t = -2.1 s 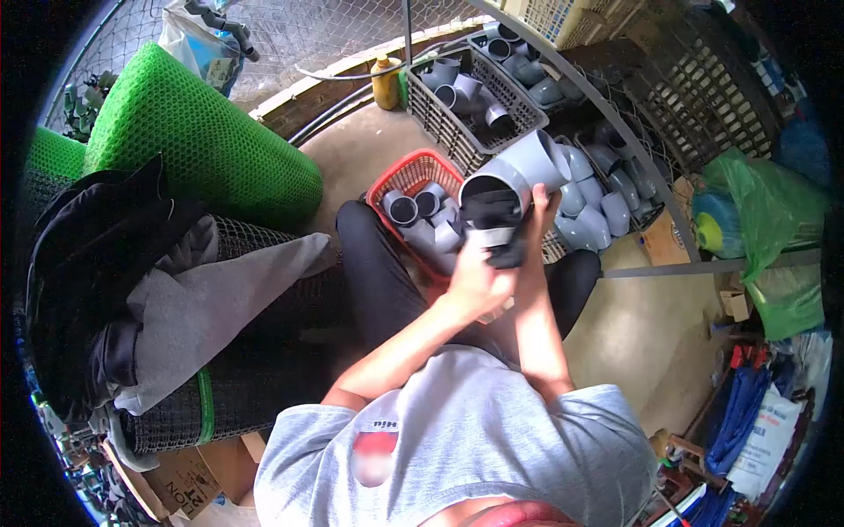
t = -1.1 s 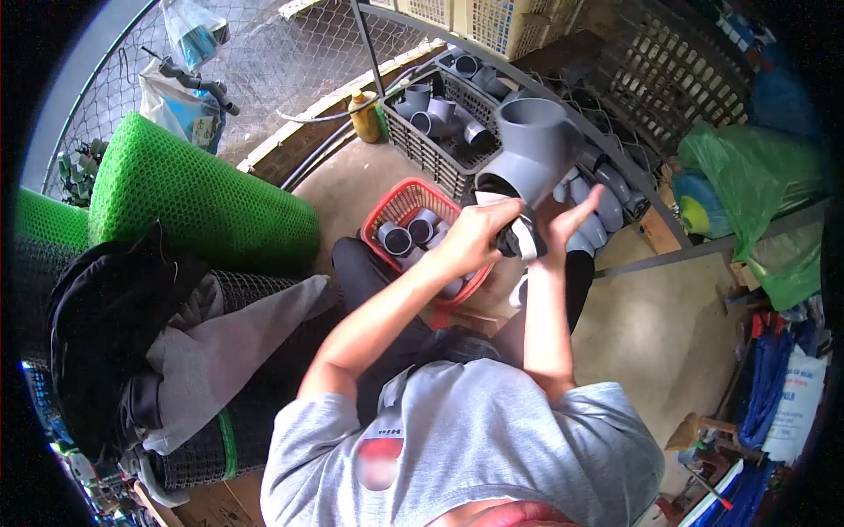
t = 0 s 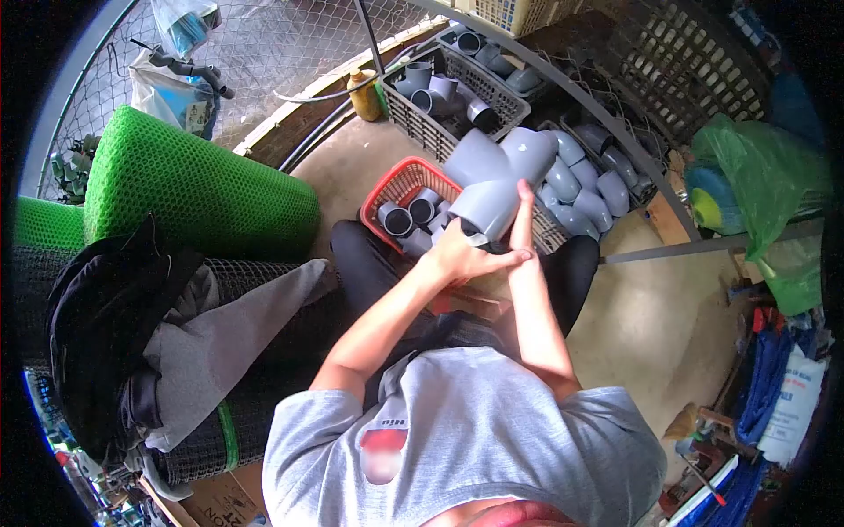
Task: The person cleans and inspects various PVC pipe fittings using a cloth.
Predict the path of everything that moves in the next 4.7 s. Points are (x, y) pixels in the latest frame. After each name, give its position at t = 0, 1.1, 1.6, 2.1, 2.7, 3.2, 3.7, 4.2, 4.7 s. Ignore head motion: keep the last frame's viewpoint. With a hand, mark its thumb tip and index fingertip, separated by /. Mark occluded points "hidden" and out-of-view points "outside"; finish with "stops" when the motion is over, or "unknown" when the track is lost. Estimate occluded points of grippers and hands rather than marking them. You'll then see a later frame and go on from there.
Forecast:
black cloth with white stripe: (480, 240) (480, 252) (447, 238) (456, 219) (435, 199) (516, 260) (493, 267) (411, 211) (439, 232)
grey PVC tee fitting: (496, 178) (501, 178) (532, 185) (514, 222) (511, 200) (527, 191) (549, 190) (521, 213) (519, 205)
left hand: (528, 260)/(517, 204) (528, 267)/(523, 206) (438, 204)/(446, 199) (497, 272)/(509, 218) (489, 239)/(498, 188) (540, 287)/(511, 221) (511, 213)/(521, 209) (442, 198)/(435, 208) (489, 261)/(506, 245)
right hand: (530, 179)/(482, 184) (527, 188)/(498, 184) (541, 212)/(536, 184) (541, 232)/(517, 203) (597, 206)/(550, 170) (560, 197)/(523, 193) (572, 218)/(554, 196) (562, 214)/(532, 201) (547, 212)/(524, 204)

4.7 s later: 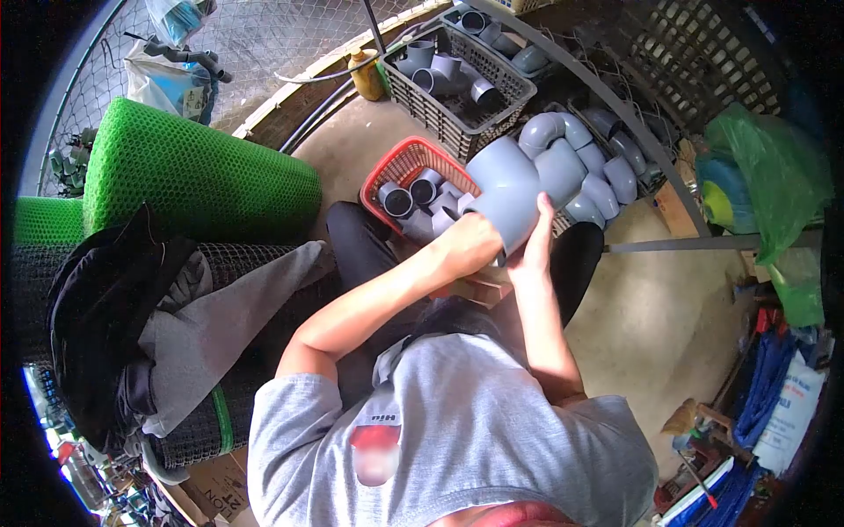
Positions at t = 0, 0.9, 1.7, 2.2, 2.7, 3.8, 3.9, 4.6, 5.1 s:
black cloth with white stripe: (431, 216) (474, 247) (433, 225) (414, 184) (401, 175) (411, 169) (410, 156) (376, 115) (455, 158)
grey PVC tee fitting: (518, 188) (485, 210) (455, 197) (400, 166) (403, 153) stops
lavender-grey PVC tee fitting: (439, 75) (439, 75) (439, 75) (439, 75) (439, 75) (439, 75) (439, 75) (461, 78) (484, 177)
left hand: (485, 247)/(504, 230) (489, 259)/(495, 236) (455, 227)/(453, 217) (405, 160)/(405, 168) (391, 158)/(393, 165) (410, 172)/(405, 157) (412, 160)/(410, 144) (353, 106)/(371, 104) (448, 154)/(457, 132)
right hand: (547, 197)/(524, 188) (514, 210)/(490, 210) (473, 192)/(467, 201) (469, 197)/(467, 196) (489, 197)/(484, 197) (454, 94)/(457, 88) (445, 80)/(455, 71) (470, 80)/(475, 74) (497, 199)/(503, 183)

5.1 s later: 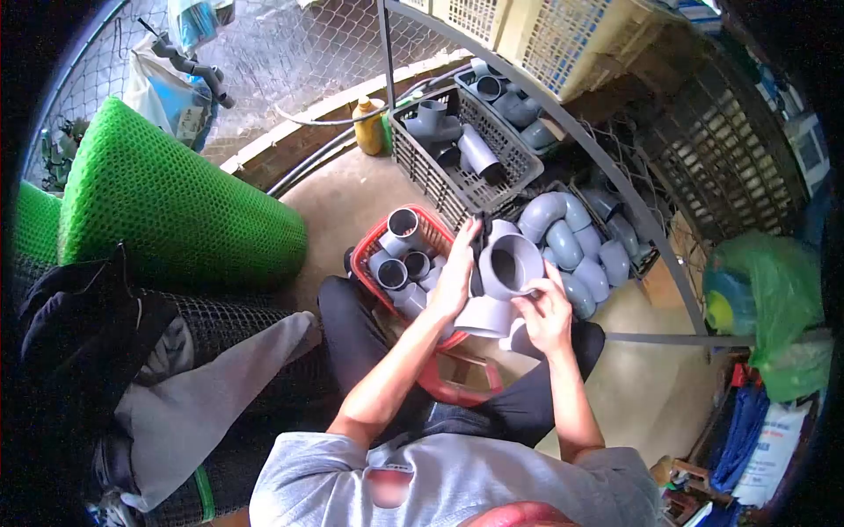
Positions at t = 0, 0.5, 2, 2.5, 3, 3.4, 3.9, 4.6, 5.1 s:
black cloth with white stripe: (477, 257) (461, 302) (518, 324) (503, 321) (504, 299) (504, 285) (490, 353) (488, 340) (531, 292)
lavender-grey PVC tee fitting: (501, 277) (506, 310) (451, 315) (441, 307) (446, 323) (465, 334) (458, 293) (466, 285) (465, 318)
left hand: (472, 253)/(481, 226) (466, 277)/(493, 272) (431, 293)/(469, 291) (413, 291)/(441, 286) (435, 298)/(453, 295) (449, 300)/(464, 295) (420, 279)/(429, 262) (460, 292)/(417, 263) (422, 297)/(433, 275)
right hand: (517, 306)/(525, 290) (524, 359)/(541, 341) (538, 350)/(550, 296) (511, 336)/(503, 324) (512, 311)/(515, 280) (535, 301)/(524, 264) (497, 345)/(490, 320) (470, 347)/(486, 317) (507, 314)/(489, 290)

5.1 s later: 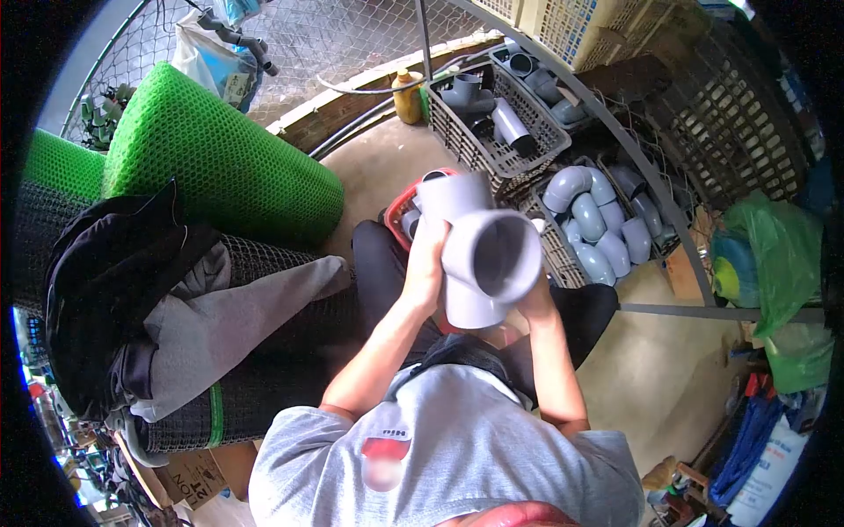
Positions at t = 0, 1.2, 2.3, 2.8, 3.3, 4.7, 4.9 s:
black cloth with white stripe: (538, 231) (534, 242) (527, 288) (524, 306) (528, 289) hidden (511, 287)
lavender-grey PVC tee fitting: (477, 250) (492, 262) (476, 256) (501, 270) (483, 280) (496, 261) (492, 249)
left hand: (438, 222)/(452, 210) (502, 289)/(474, 202) (466, 249)/(462, 211) (477, 306)/(475, 235) (480, 284)/(475, 255) (468, 254)/(481, 233) (466, 233)/(480, 215)
right hand: (515, 247)/(500, 228) (504, 253)/(516, 222) (506, 315)/(519, 277) (553, 256)/(521, 248) (497, 320)/(500, 311) (521, 257)/(508, 242) (515, 284)/(503, 269)

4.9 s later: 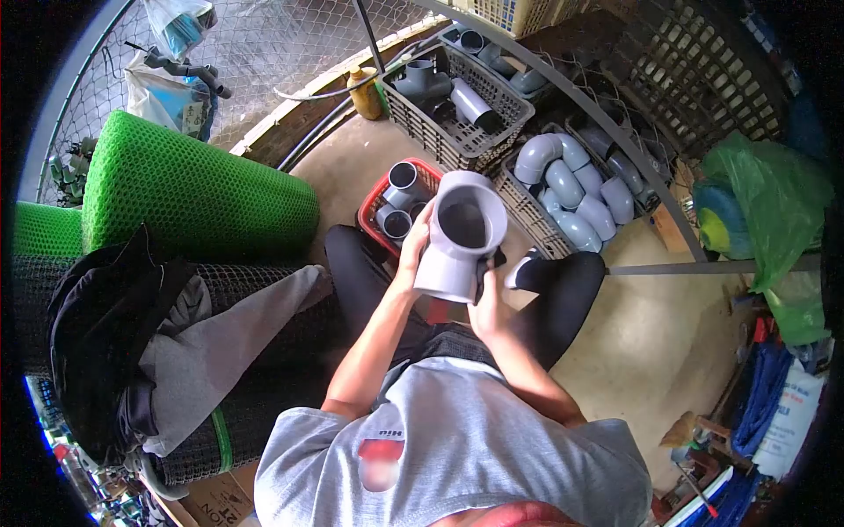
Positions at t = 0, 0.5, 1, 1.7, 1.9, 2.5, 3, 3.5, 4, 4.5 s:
black cloth with white stripe: (485, 270) (495, 286) (487, 193) (482, 221) (469, 259) (423, 241) (437, 242) (378, 175) (375, 159) (374, 158)
lavender-grey PVC tee fitting: (460, 235) (520, 220) (517, 259) (521, 267) (523, 247) (426, 207) (432, 201) stops
blue-grey PVC reducing tee: (422, 83) (422, 83) (422, 83) (422, 83) (422, 83) (422, 83) (422, 83) (422, 83) (413, 80) (445, 88)
left hand: (425, 224)/(440, 202) (448, 251)/(469, 250) (482, 223)/(492, 199) (499, 240)/(500, 221) (478, 274)/(484, 259) (416, 218)/(418, 219) (442, 231)/(442, 234) (379, 167)/(382, 169) (383, 163)/(383, 165) (377, 154)/(382, 156)
right hand: (488, 266)/(475, 252) (561, 246)/(533, 219) (523, 251)/(491, 232) (537, 281)/(513, 260) (548, 239)/(514, 223) (464, 235)/(458, 239) (481, 249)/(472, 253) (471, 176)/(468, 173) (412, 83)/(420, 60) (445, 95)/(451, 98)

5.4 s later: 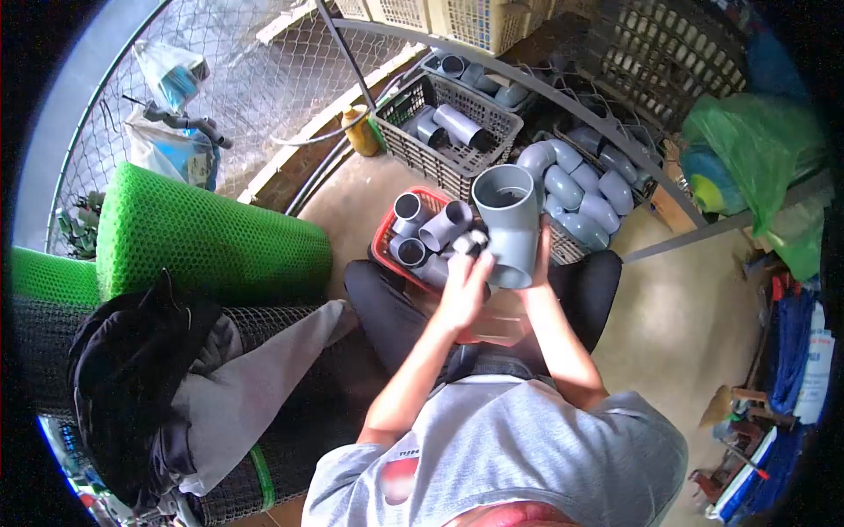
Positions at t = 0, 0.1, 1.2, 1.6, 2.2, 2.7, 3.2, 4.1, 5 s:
black cloth with white stripe: (470, 244) (500, 260) (483, 208) (520, 196) (465, 199) (440, 212) (493, 198) (484, 207) (377, 280)
blue-grey PVC reducing tee: (509, 221) (515, 220) (506, 225) (524, 214) (499, 189) (495, 208) (514, 219) (498, 261) (482, 253)
left hand: (494, 258)/(493, 246) (522, 294)/(513, 265) (505, 219)/(494, 212) (525, 226)/(521, 202) (501, 201)/(490, 193) (467, 227)/(465, 229) (491, 216)/(487, 187) (483, 218)/(482, 183) (370, 269)/(383, 261)
right hand: (548, 218)/(504, 207) (549, 217)/(506, 210) (515, 247)/(521, 217) (535, 236)/(541, 206) (535, 224)/(536, 179) (534, 201)/(535, 180) (528, 215)/(553, 190) (536, 216)/(508, 220) (510, 245)/(496, 256)

